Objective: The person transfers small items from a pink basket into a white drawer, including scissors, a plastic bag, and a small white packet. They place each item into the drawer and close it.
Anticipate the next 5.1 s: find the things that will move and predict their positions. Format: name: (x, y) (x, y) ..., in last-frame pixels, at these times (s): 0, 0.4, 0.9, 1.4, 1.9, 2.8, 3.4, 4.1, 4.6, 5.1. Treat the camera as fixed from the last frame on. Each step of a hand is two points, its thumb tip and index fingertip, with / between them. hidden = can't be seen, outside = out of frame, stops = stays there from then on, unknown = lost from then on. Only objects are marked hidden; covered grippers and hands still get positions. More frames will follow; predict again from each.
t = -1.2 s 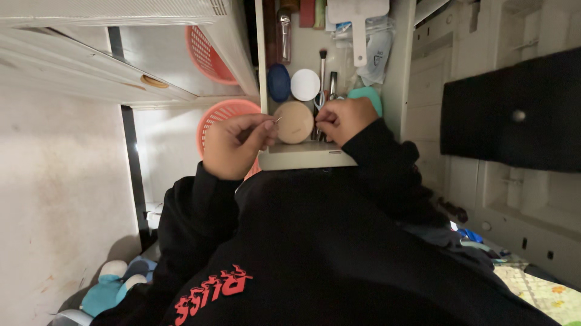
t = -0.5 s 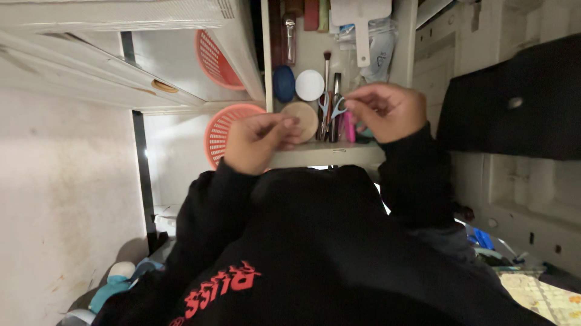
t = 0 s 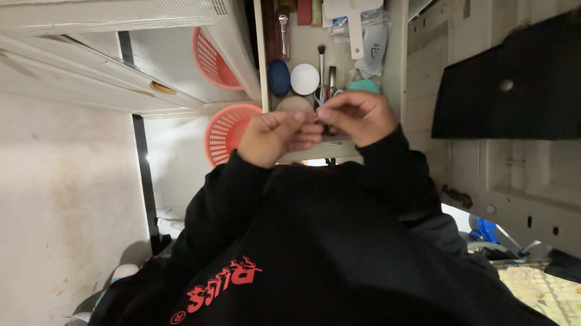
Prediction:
white drawer: (329, 81) (329, 81) (329, 81) (329, 81) (329, 81) (329, 81) (329, 81) (329, 81) (329, 81) (340, 63)
small white packet: hidden hidden hidden hidden hidden outside (244, 132) (224, 191) (273, 189) hidden
small thin metal pin: (314, 115) (317, 110) (320, 104) (323, 97) hidden hidden hidden hidden hidden hidden
left hand: (298, 115)/(312, 119) (306, 108)/(308, 99) (298, 109)/(294, 97) (323, 104)/(321, 101) (310, 105)/(302, 85) (274, 94)/(272, 63) (228, 118)/(254, 99) (201, 160)/(223, 175) (290, 179)/(267, 156) (290, 154)/(271, 133)
right hand: (323, 113)/(323, 109) (335, 117)/(337, 116) (336, 108)/(341, 110) (330, 113)/(332, 97) (340, 90)/(336, 79) outside (260, 159)/(254, 146) (279, 145)/(272, 122) outside (368, 156)/(417, 99)

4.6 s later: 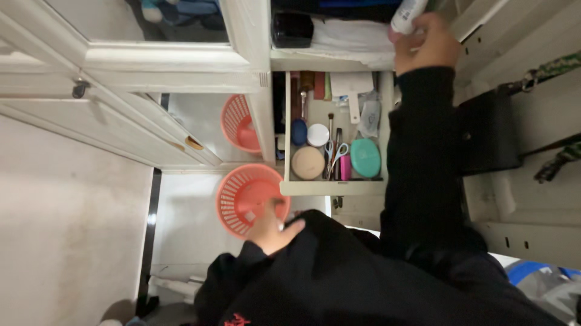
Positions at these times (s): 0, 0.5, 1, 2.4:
white drawer: (337, 129) (336, 123) (337, 111) (326, 68)
left hand: (296, 217)/(277, 198) (297, 195)/(282, 177) (298, 174)/(279, 151) (296, 79)/(289, 71)
right hand: (401, 38)/(413, 24) (361, 199)/(395, 153) (363, 173)/(397, 153) (361, 69)/(366, 75)

